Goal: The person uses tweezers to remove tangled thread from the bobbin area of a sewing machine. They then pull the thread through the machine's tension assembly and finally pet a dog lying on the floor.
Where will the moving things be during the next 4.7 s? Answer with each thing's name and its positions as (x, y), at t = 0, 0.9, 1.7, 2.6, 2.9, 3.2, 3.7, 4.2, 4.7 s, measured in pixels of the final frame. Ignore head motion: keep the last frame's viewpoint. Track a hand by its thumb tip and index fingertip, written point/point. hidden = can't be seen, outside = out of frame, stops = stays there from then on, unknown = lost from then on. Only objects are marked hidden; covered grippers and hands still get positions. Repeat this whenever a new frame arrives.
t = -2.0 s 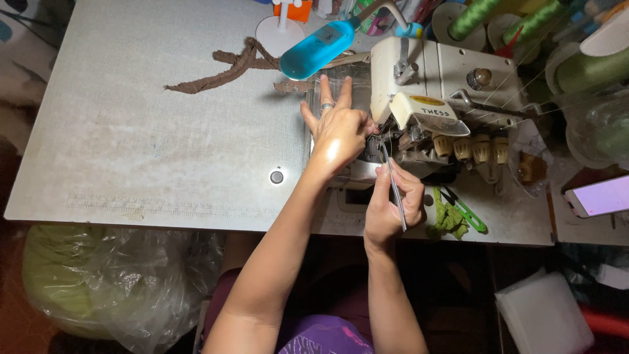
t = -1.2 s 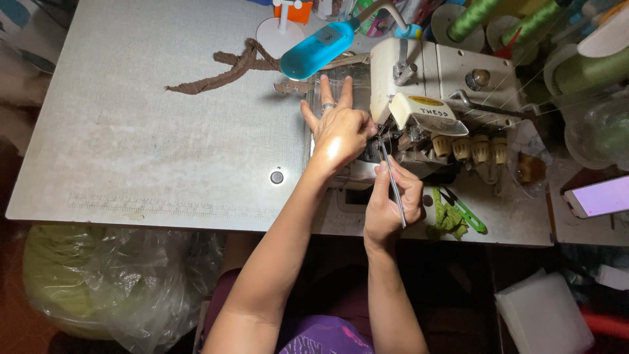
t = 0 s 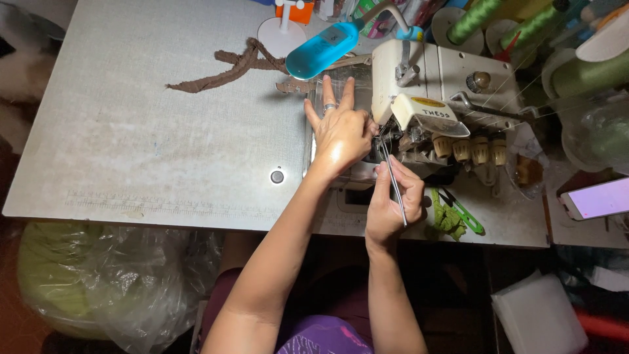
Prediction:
metal tweezers: (395, 184) (404, 200) (402, 209) (402, 203) (400, 196) (395, 191) (398, 188) stops
green thread: (379, 137) (380, 145) (378, 152) (376, 147) (372, 136) (378, 136) (370, 132) stops
left hand: (373, 129)/(368, 130) (360, 124)/(364, 126) (375, 148)/(371, 151) (366, 138)/(369, 141) (359, 123)/(364, 124) (361, 130)/(370, 132) (346, 137)/(358, 109) (344, 134)/(358, 113) (344, 131)/(358, 113)
right hand: (385, 163)/(389, 171) (393, 182)/(398, 190) (384, 189)/(395, 201) (386, 186)/(394, 196) (386, 179)/(394, 189) (384, 172)/(390, 185) (387, 169)/(392, 181) stops

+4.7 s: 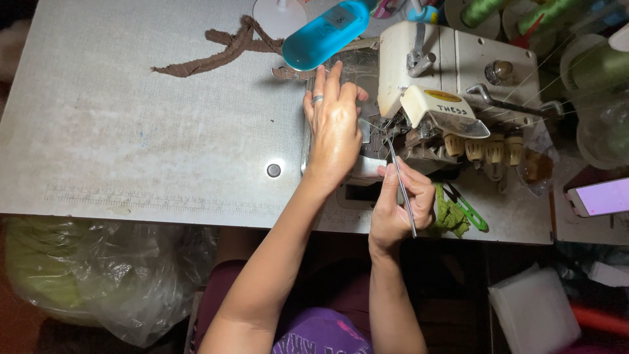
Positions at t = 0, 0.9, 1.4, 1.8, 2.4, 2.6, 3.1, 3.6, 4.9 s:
metal tweezers: (404, 188) (403, 186) (402, 187) (403, 187) (402, 184) (401, 182) (401, 182) (425, 205) (451, 227)
green thread: (374, 125) (375, 124) (374, 124) (373, 124) (384, 129) (384, 128) (384, 128) (358, 120) (384, 140)
left hand: (345, 123)/(361, 104) (344, 121)/(361, 105) (346, 123)/(362, 106) (346, 121)/(362, 107) (375, 121)/(371, 128) (378, 122)/(372, 132) (377, 120)/(369, 130) (328, 108)/(333, 115) (376, 149)/(367, 143)
right hand: (392, 167)/(397, 180) (393, 164)/(397, 178) (392, 164)/(396, 179) (392, 164)/(395, 178) (392, 161)/(396, 174) (391, 161)/(395, 174) (391, 162)/(395, 173) (415, 183)/(423, 194) (436, 206)/(446, 216)

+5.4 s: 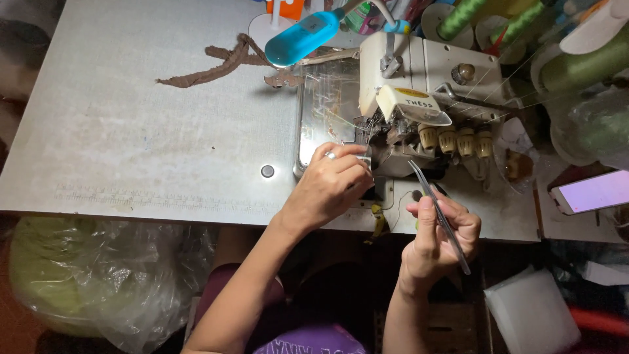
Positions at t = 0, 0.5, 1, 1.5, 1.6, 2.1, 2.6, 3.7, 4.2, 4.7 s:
metal tweezers: (440, 216) (422, 209) (409, 177) (405, 173) (405, 172) (398, 168) (405, 169) stops
left hand: (367, 180)/(364, 184) (341, 149)/(338, 124) (346, 151)/(337, 128) (355, 153)/(344, 115) (358, 154)/(347, 119) (357, 153)/(347, 122) (357, 152)/(347, 121) (355, 152)/(345, 122) (352, 145)/(349, 116) (351, 144)/(349, 113)
right hand: (427, 198)/(437, 206) (408, 190)/(419, 198) (397, 160)/(406, 168) (393, 156)/(402, 161) (392, 155)/(401, 160) (385, 150)/(395, 155) (391, 153)/(399, 157) (387, 148)/(396, 153) (390, 149)/(399, 155) (393, 152)/(405, 160)

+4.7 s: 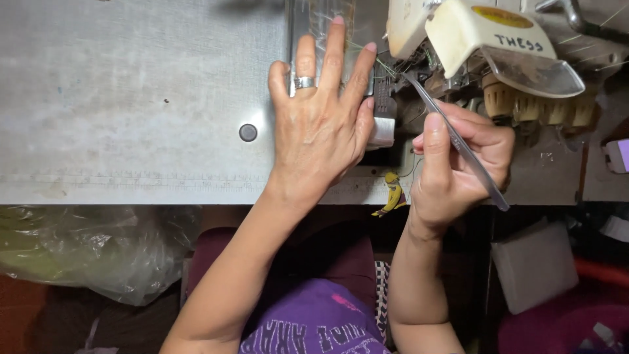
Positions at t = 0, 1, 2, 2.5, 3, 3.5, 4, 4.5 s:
metal tweezers: (458, 141) (457, 129) (420, 142) (435, 151) (450, 149) (451, 154) (449, 152) (441, 196)
green thread: (386, 67) (381, 68) (386, 68) (386, 69) (384, 70) (385, 71) (384, 71) (373, 63)
left hand: (368, 97)/(369, 43) (366, 96)/(364, 42) (369, 99)/(363, 41) (369, 98)/(361, 40) (368, 100)/(358, 41) (367, 98)/(362, 39) (367, 96)/(344, 42) (347, 78)/(317, 33)
right hand: (438, 116)/(455, 130) (442, 114)/(461, 120) (407, 123)/(424, 134) (424, 131)/(439, 146) (438, 130)/(455, 143) (439, 135)/(454, 148) (436, 132)/(452, 144) (428, 179)/(445, 189)

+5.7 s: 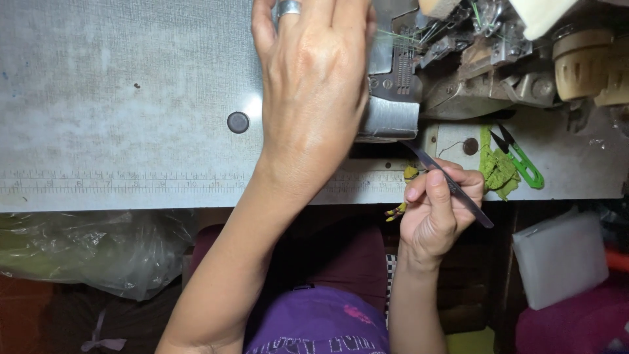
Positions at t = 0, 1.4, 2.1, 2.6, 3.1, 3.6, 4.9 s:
metal tweezers: (449, 183) (441, 182) (439, 181) (437, 180) (449, 190) (498, 208) (461, 209)
green thread: (398, 36) (423, 28) (423, 43) (372, 30) (434, 54) (433, 80) (440, 88)
left hand: (337, 42)/(365, 0) (392, 31)/(418, 32) (386, 44)/(413, 37) (328, 17)/(317, 16) (391, 130)/(390, 142) (413, 153)/(435, 130) (420, 144)/(423, 103)
right hand: (436, 174)/(446, 174) (421, 167)/(435, 170) (419, 169)/(434, 172) (417, 166)/(430, 170) (418, 166)/(432, 171) (480, 198)/(496, 201) (444, 188)/(465, 203)

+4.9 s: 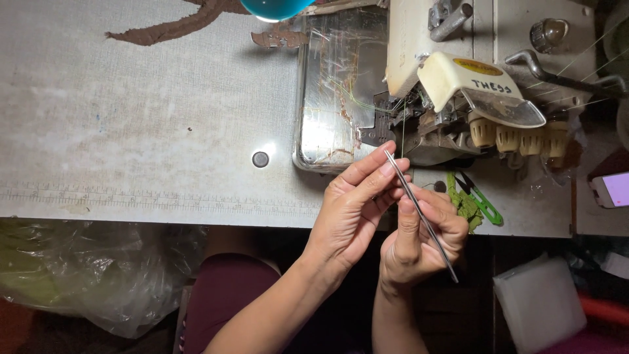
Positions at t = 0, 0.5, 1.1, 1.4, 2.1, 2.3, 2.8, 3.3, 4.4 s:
metal tweezers: (422, 215) (429, 202) (418, 183) (422, 174) (428, 170) stops
green thread: (403, 136) (391, 120) (386, 123) (387, 121) stops
left hand: (392, 171)/(394, 146) (317, 152)/(320, 132) (365, 117)/(366, 87) (356, 103)/(374, 85) (367, 103)/(384, 109) (370, 101)/(383, 110) (371, 104)/(381, 112) (368, 106)/(380, 111) (377, 104)/(380, 110)
right hand: (409, 201)/(424, 210) (417, 186)/(430, 193) (408, 160)/(417, 170) (410, 152)/(419, 162) (414, 147)/(424, 156) stops

